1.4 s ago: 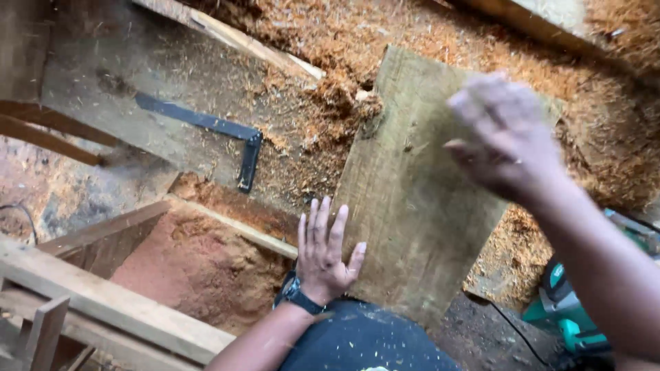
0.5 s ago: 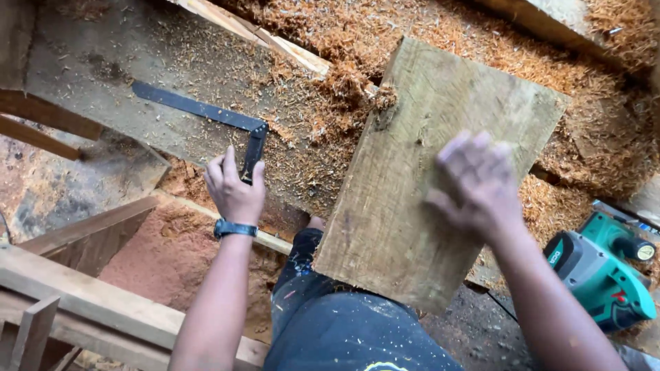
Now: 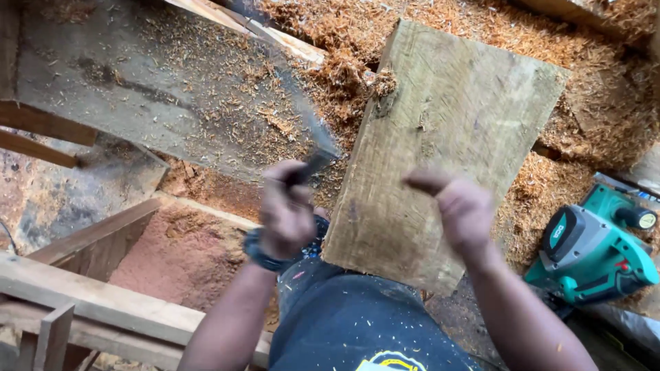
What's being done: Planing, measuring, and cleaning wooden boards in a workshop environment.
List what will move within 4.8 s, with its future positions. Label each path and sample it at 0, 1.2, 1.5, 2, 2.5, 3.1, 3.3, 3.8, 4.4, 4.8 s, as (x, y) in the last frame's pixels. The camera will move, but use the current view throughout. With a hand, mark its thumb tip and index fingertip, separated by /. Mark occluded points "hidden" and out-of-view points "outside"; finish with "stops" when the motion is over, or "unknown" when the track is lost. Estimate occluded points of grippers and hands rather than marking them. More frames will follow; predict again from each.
metal try square with black handle: (305, 111) (503, 208) (454, 210) (459, 217) (480, 212) (453, 216) (489, 198) (514, 232) (517, 202) (492, 212)
left hand: (299, 186)/(304, 168) (423, 176)/(425, 126) (424, 177)/(425, 126) (424, 176)/(424, 127) (425, 178)/(425, 127) (422, 176)/(423, 127) (424, 178)/(425, 127) (410, 118)/(374, 130) (379, 186)/(373, 160) (356, 66)/(360, 65)
right hand: (449, 194)/(418, 196) (443, 123)/(450, 132) (438, 119)/(432, 136) (437, 121)/(439, 144) (456, 109)/(455, 134) (434, 117)/(434, 140) (510, 88)/(499, 119) (478, 154)/(478, 176) (437, 130)/(448, 153) (423, 127)/(425, 143)

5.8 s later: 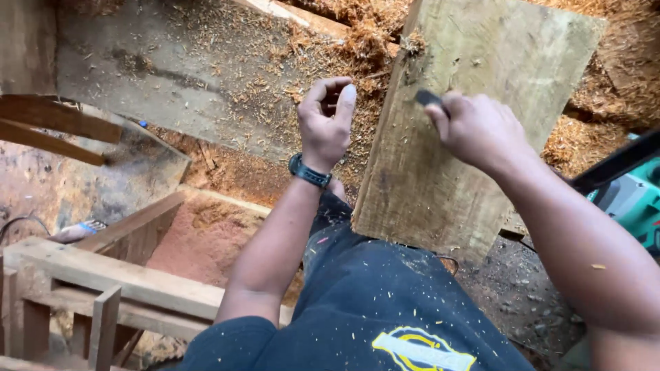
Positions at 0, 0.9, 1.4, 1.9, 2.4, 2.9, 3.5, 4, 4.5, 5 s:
metal try square with black handle: (526, 167) (520, 151) (564, 150) (513, 126) (499, 160) (478, 152) (458, 142) (470, 160) (538, 62) (511, 90)
left hand: (350, 93)/(351, 88) (335, 123)/(334, 116) (389, 173)/(391, 168) (431, 200)/(428, 193) (419, 193)/(418, 184) (407, 29)/(406, 29) (345, 108)/(335, 89) (255, 145)/(241, 145) unknown
right hand: (424, 113)/(443, 128) (428, 87)/(443, 120) (453, 107)/(467, 92) (439, 94)/(449, 91) (423, 108)/(417, 85) (447, 106)/(452, 86) (404, 87)/(407, 72) (400, 108)/(408, 89) (425, 47)/(413, 47) (397, 58)/(384, 63)

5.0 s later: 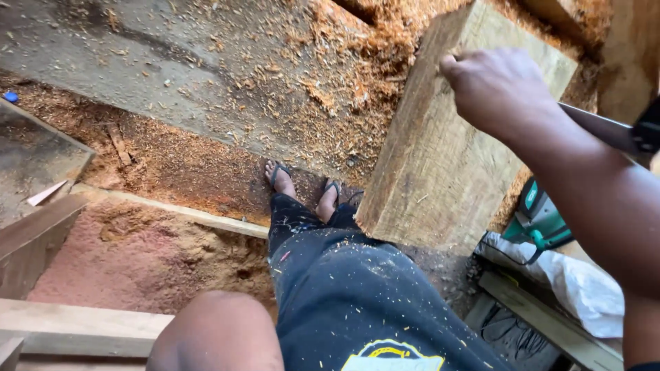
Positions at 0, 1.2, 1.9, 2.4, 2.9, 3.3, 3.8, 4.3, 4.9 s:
metal try square with black handle: (588, 124) (539, 164) (524, 179) (567, 192) (565, 201) (565, 207) (562, 148) (554, 156) (555, 168)
left hand: (353, 337)/(340, 353) (419, 175)/(417, 141) (419, 175)/(417, 141) (428, 174)/(416, 135) (488, 85)/(455, 48) (477, 58)/(444, 55) (405, 65)/(395, 76) (436, 176)/(413, 149) (451, 183)/(446, 149)
right hand: (471, 76)/(445, 78) (465, 91)/(471, 72) (449, 113)/(454, 96) (505, 133)/(510, 119) unknown

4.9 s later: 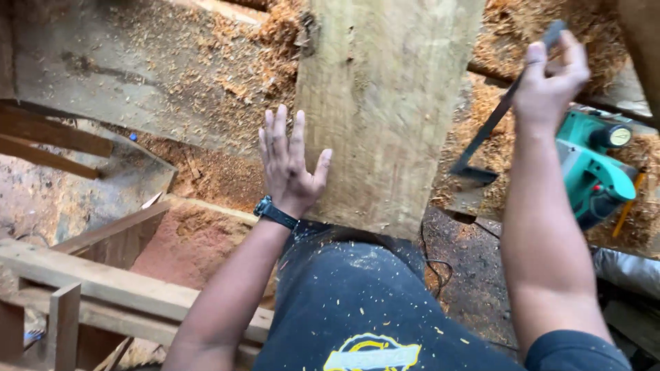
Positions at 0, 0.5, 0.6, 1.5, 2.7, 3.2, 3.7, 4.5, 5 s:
metal try square with black handle: (493, 122) (513, 112) (504, 112) stops
left hand: (329, 150)/(301, 114) (384, 190)/(374, 152) (371, 183)/(359, 147) (285, 43)/(287, 21) (348, 156)/(327, 114) (351, 155)/(327, 112) (351, 151)/(323, 107) (229, 226)/(210, 208) (236, 238)/(222, 221)
right hand: (538, 45)/(556, 30) (552, 61)/(613, 34) (537, 46)/(594, 13) (461, 186)/(472, 172) (394, 28)/outside unknown

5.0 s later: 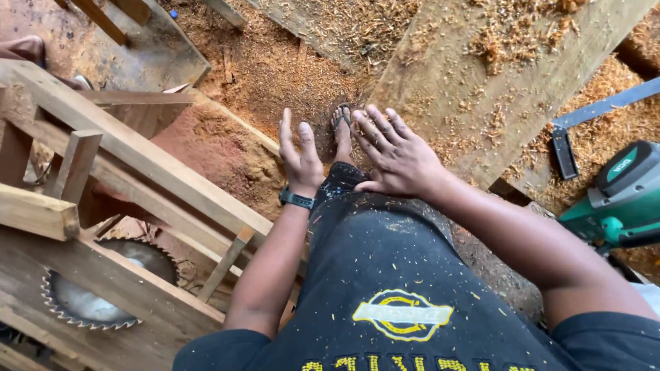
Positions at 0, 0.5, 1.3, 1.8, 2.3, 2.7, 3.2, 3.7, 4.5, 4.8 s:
thick wooden board: (505, 64) (482, 55) (508, 48) (507, 41) (445, 2) (449, 1) (432, 16) (421, 31) (438, 33) (447, 25)
metal try square with black handle: (593, 109) (593, 109) (593, 109) (593, 109) (593, 109) (593, 109) (593, 109) (593, 109) (608, 104) (595, 119)
left hand: (304, 130)/(287, 110) (382, 150)/(369, 126) (399, 158)/(406, 158) (398, 126)/(406, 139) (348, 60)/(324, 81) (349, 30)/(328, 55) outside unknown

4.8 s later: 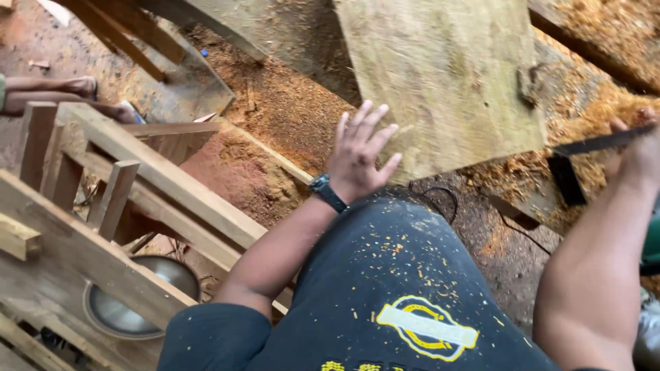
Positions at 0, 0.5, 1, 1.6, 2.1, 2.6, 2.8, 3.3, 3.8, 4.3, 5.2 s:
thick wooden board: (438, 62) (430, 57) (430, 57) (430, 57) (430, 57) (430, 57) (430, 57) (430, 57) (440, 57) (475, 16) (470, 18)
metal try square with black handle: (596, 143) (541, 216) (494, 178) (476, 192) (502, 210) (542, 208) (559, 175) (533, 206) stops
left hand: (399, 155)/(396, 127) (441, 138)/(453, 110) (435, 139)/(449, 110) (435, 139)/(447, 110) (456, 128)/(467, 99) (447, 183)/(459, 152) (377, 209)/(374, 210) (368, 212)/(378, 217) (360, 133)/(364, 130) (371, 122)/(357, 73) (371, 116)/(361, 80)
right hand: (640, 112)/(628, 112) (511, 173)/(525, 166) (493, 163)/(504, 165) (500, 171)/(505, 185) (507, 159)/(509, 152) (561, 127)/(557, 138) (590, 100)/(584, 112) (530, 119)/(536, 135) (511, 142)/(521, 132) (572, 16)/(617, 2) (566, 17)/outside

